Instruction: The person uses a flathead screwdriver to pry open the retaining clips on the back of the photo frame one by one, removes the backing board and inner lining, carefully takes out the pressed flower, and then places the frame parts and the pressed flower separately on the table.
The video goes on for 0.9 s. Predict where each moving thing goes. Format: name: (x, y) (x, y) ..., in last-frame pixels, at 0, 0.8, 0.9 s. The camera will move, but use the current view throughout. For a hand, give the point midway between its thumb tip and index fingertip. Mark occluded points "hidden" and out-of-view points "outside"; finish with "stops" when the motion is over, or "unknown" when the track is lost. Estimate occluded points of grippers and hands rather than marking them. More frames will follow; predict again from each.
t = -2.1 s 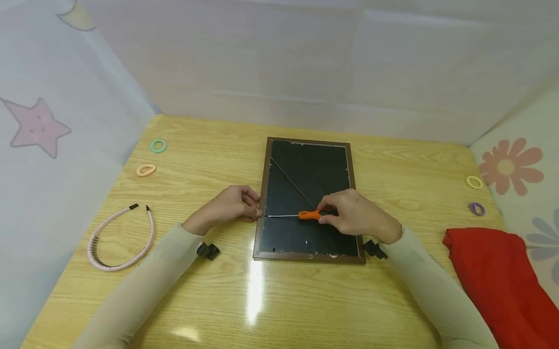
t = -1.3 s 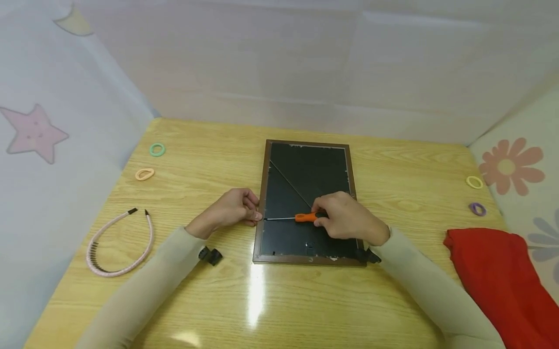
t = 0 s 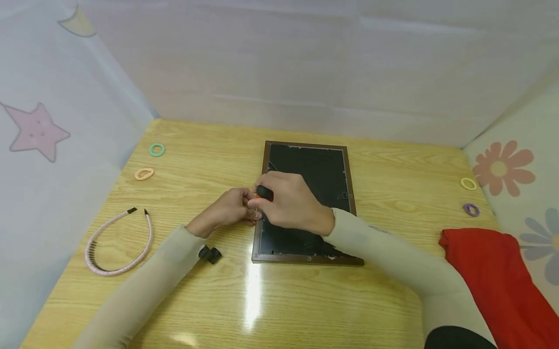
right hand: (245, 198) (251, 193) (261, 187)

